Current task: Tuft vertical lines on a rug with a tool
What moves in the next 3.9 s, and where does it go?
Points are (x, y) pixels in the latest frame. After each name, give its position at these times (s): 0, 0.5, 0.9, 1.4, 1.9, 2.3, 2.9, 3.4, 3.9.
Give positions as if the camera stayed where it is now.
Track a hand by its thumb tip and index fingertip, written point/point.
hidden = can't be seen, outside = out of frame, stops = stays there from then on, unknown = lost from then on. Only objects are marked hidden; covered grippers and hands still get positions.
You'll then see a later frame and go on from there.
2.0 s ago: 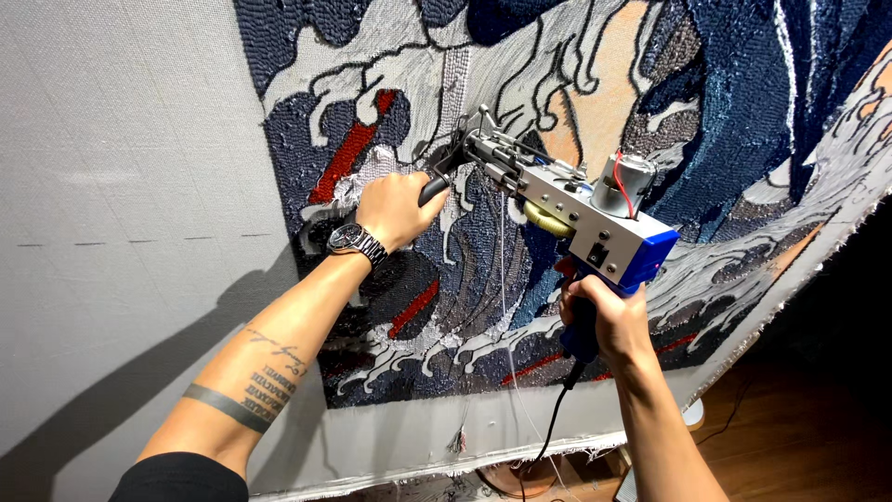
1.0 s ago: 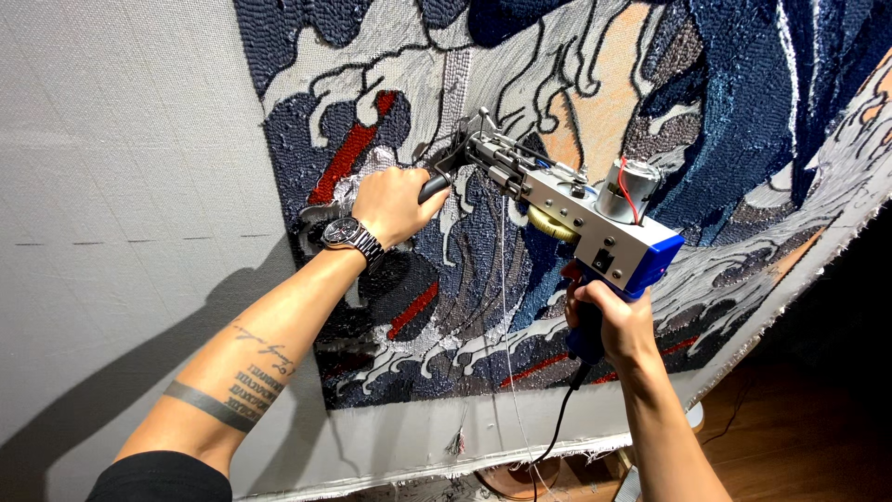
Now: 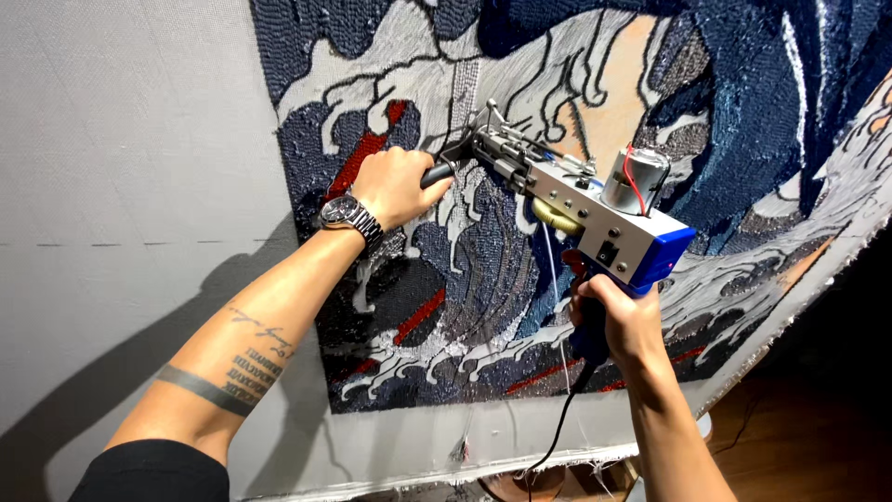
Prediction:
silver and blue tufting gun: (596, 219) (592, 220) (597, 212) (597, 203) (597, 198) (596, 194) (601, 180) (607, 165) (613, 173)
left hand: (447, 182)/(424, 185) (446, 176)/(425, 175) (450, 165)/(428, 168) (447, 158)/(422, 160) (448, 149)/(423, 150) (447, 145)/(423, 145) (450, 134)/(427, 131) (456, 112)/(423, 118) (465, 128)/(450, 102)
right hand: (576, 286)/(579, 288) (572, 288)/(569, 282) (570, 278)/(574, 281) (574, 275)/(571, 269) (572, 268)/(569, 271) (576, 263)/(569, 250) (575, 252)/(574, 252) (588, 238)/(581, 229) (591, 244)/(579, 230)

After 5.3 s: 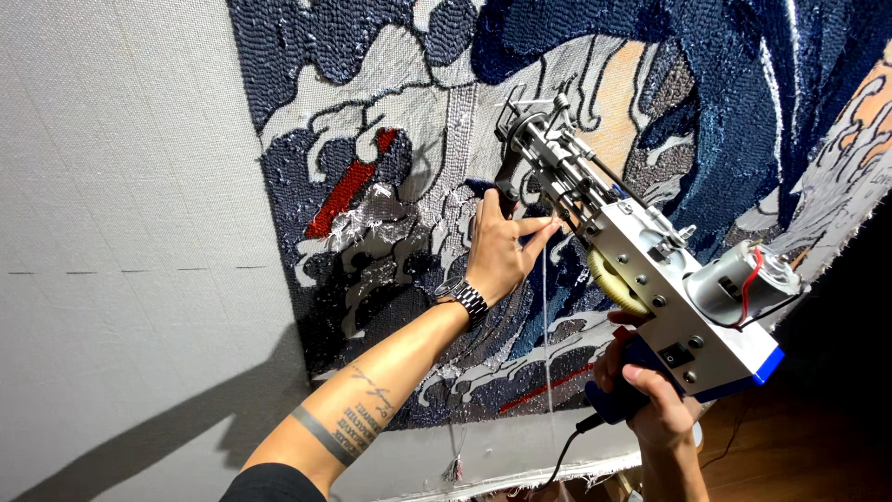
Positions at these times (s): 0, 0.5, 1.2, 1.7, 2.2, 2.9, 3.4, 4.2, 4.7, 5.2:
silver and blue tufting gun: (651, 284) (647, 290) (632, 303) (621, 295) (611, 281) (581, 259) (577, 255) (579, 249) (582, 244) (582, 240)
left hand: (559, 230)/(554, 214) (544, 257)/(542, 248) (530, 284)/(526, 283) (529, 287)/(524, 281) (524, 285)/(516, 269) (442, 233)/(419, 235) (434, 217)/(414, 222) (433, 203)/(413, 197) (432, 195)/(411, 189) (431, 190)/(411, 185)
right hand: (630, 368)/(611, 322) (633, 374)/(618, 334) (624, 381)/(601, 353) (617, 374)/(602, 353) (597, 352)/(594, 346) (565, 320)/(572, 337) (559, 320)/(563, 321) (560, 316)/(554, 307) stops

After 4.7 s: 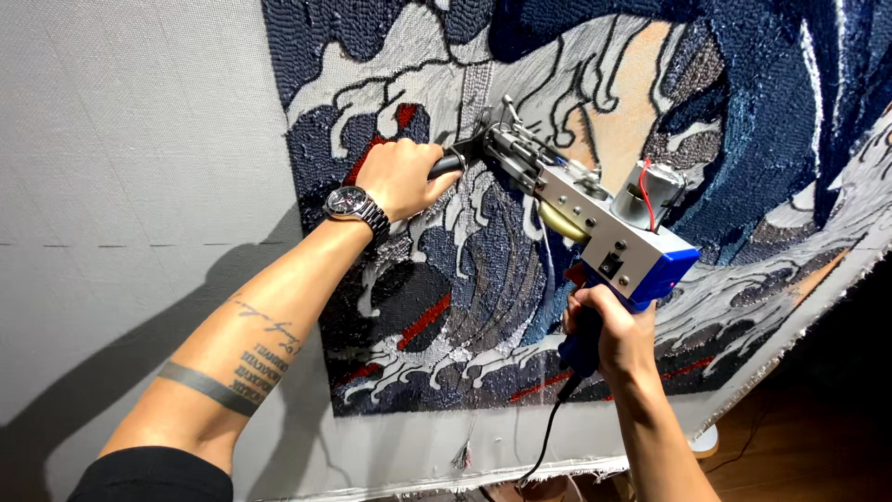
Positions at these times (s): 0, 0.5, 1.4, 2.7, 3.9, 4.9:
silver and blue tufting gun: (599, 229) (599, 224) (600, 217) (609, 183) (639, 245) (662, 329)
left hand: (453, 176)/(433, 171) (452, 171)/(433, 166) (452, 164)/(433, 154) (462, 121)/(432, 119) (559, 190)/(557, 189) (552, 285)/(546, 282)
right hand: (575, 286)/(578, 288) (574, 292)/(574, 288) (575, 284)/(571, 273) (587, 254)/(578, 250) (614, 316)/(614, 288) (653, 401)/(634, 369)

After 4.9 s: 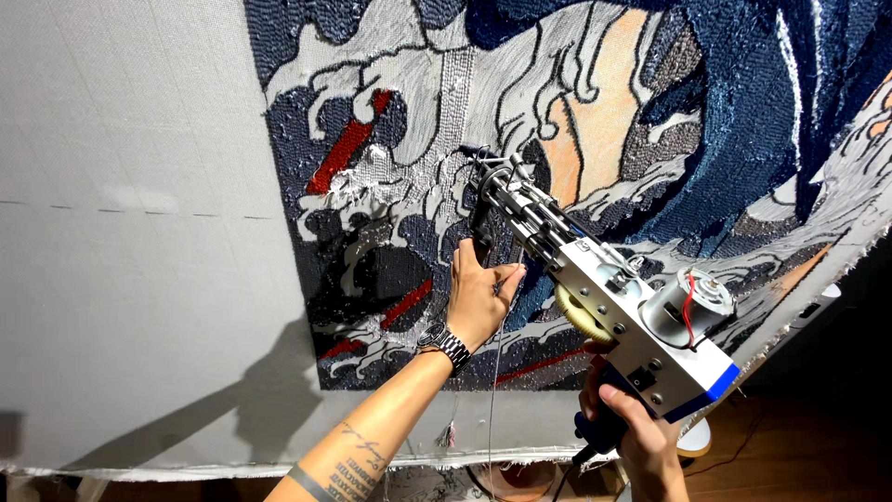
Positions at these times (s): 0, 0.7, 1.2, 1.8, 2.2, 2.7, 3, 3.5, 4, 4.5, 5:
silver and blue tufting gun: (619, 315) (613, 286) (604, 273) (581, 241) (583, 232) (582, 219) (582, 219) (577, 217) (579, 209) (578, 212) (590, 229)
left hand: (524, 274)/(520, 271) (529, 268)/(514, 254) (527, 262)/(512, 250) (473, 238)/(467, 216) (452, 210)/(428, 220) (441, 191)/(417, 197) (439, 190)/(417, 194) (435, 183)/(412, 188) (434, 172)/(412, 174) (435, 168)/(413, 168) (495, 224)/(478, 194)
right hand: (605, 385)/(591, 354) (597, 349)/(580, 326) (591, 333)/(574, 307) (555, 291)/(555, 293) (557, 288)/(558, 291) (555, 281)/(559, 283) (556, 280)/(555, 277) (552, 280)/(547, 272) (557, 273)/(554, 265) (549, 272)/(552, 274) (569, 290)/(558, 288)

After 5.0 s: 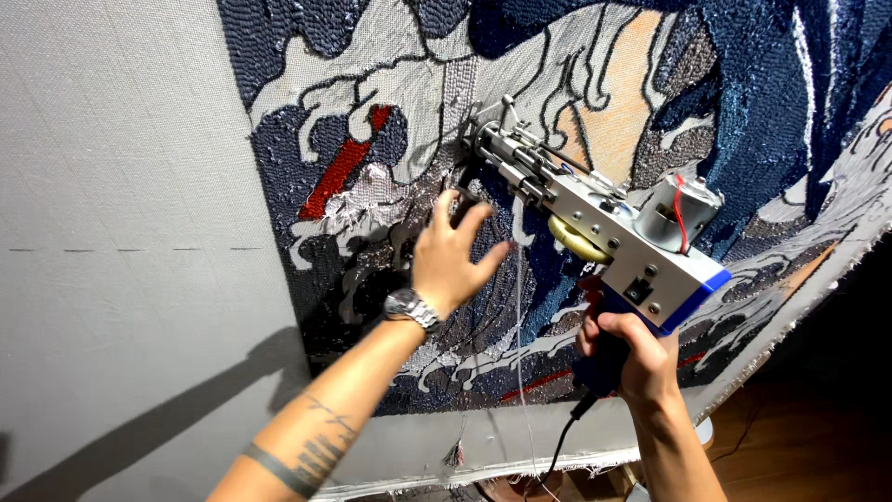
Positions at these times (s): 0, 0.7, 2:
silver and blue tufting gun: (619, 248) (667, 285) (636, 296)
left hand: (509, 241)/(488, 210) (554, 224)/(553, 214) (533, 278)/(535, 270)
right hand: (600, 313)/(586, 312) (653, 365)/(632, 334) (633, 367)/(602, 334)

